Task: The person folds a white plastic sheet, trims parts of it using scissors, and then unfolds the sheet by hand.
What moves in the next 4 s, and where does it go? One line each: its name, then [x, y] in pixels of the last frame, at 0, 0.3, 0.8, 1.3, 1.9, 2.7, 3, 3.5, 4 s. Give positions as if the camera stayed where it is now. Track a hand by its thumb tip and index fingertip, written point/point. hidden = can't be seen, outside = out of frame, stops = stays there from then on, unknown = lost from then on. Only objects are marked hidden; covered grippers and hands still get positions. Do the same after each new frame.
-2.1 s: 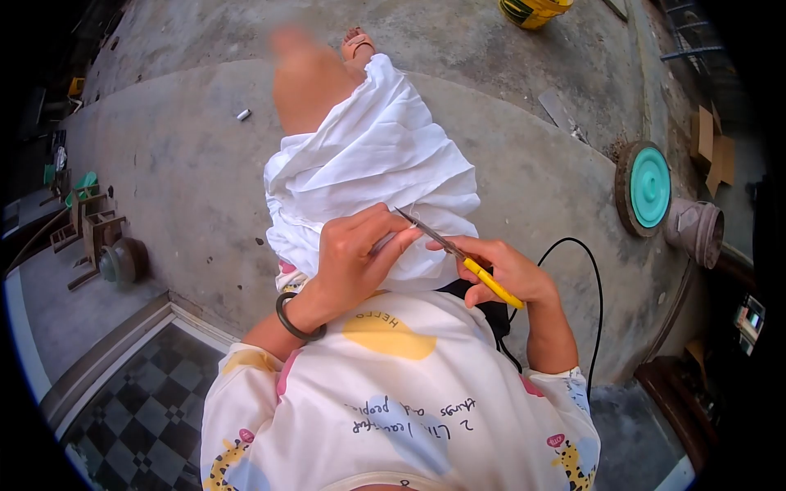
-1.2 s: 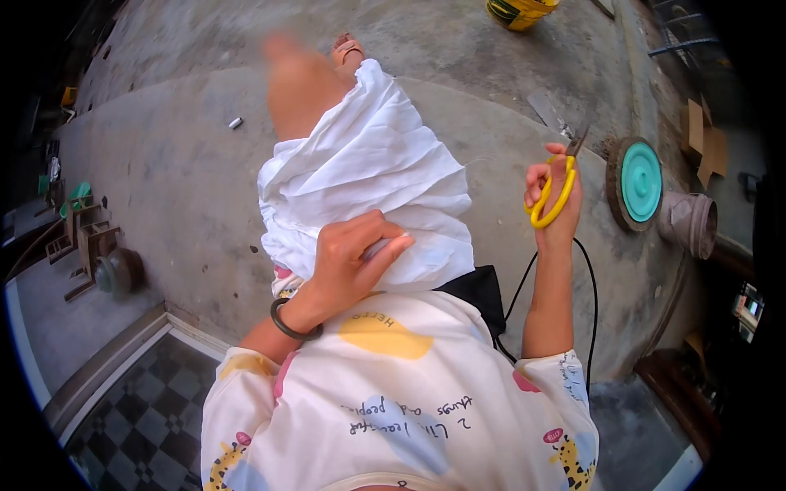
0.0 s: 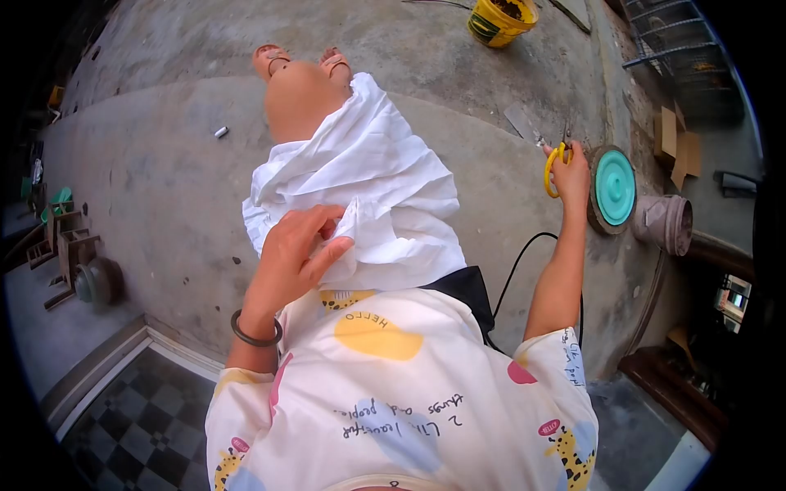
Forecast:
white plastic sheet: [356, 184] [334, 177] [139, 235] [263, 230] [260, 238] [265, 269] [200, 209] [139, 117] [102, 89]
yellow-handled scissors: [560, 160] [541, 178] [376, 234] [389, 241] stops
left hand: [352, 244]/[339, 223] [225, 170]/[236, 147] [70, 210]/[72, 149] [392, 259]/[381, 227] [329, 231]/[312, 213] [244, 240]/[234, 229] [159, 235]/[158, 237] [57, 252]/[59, 262] unknown
right hand: [552, 150]/[562, 144] [522, 205]/[509, 161] [390, 270]/[364, 251] [423, 146]/[457, 48] [451, 171]/[433, 156] [410, 16]/[412, 15] unknown

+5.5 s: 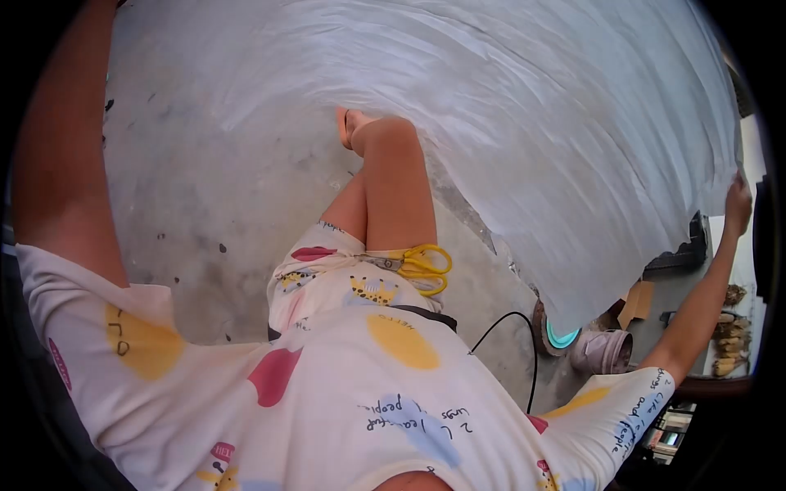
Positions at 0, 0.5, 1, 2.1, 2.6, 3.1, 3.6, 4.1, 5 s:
white plastic sheet: hidden hidden [530, 65] [543, 141] [536, 122] [537, 119] [533, 121] [549, 134] [563, 194]

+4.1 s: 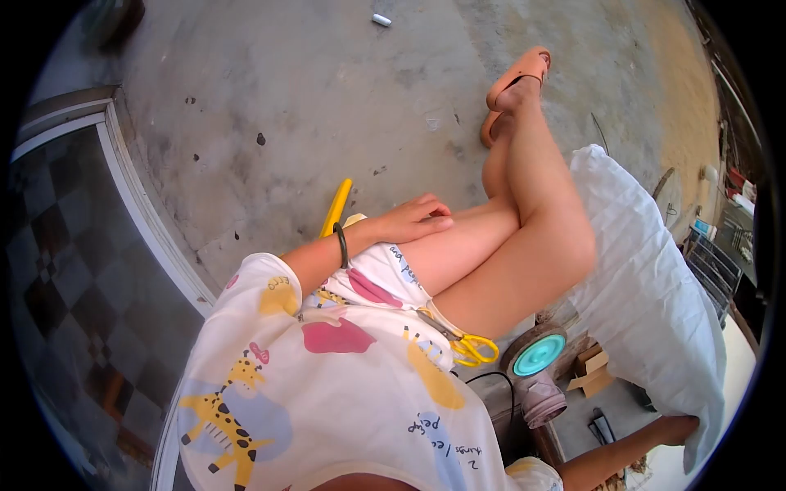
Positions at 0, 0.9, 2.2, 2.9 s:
white plastic sheet: [648, 282] [613, 314] [605, 318] [609, 326]
left hand: [447, 226]/[447, 219] [449, 215]/[442, 219] [448, 206]/[445, 215] [453, 236]/[447, 230]
right hand: [696, 402]/[697, 405] [646, 449]/[649, 453] [636, 453]/[640, 452] [648, 437]/[656, 445]

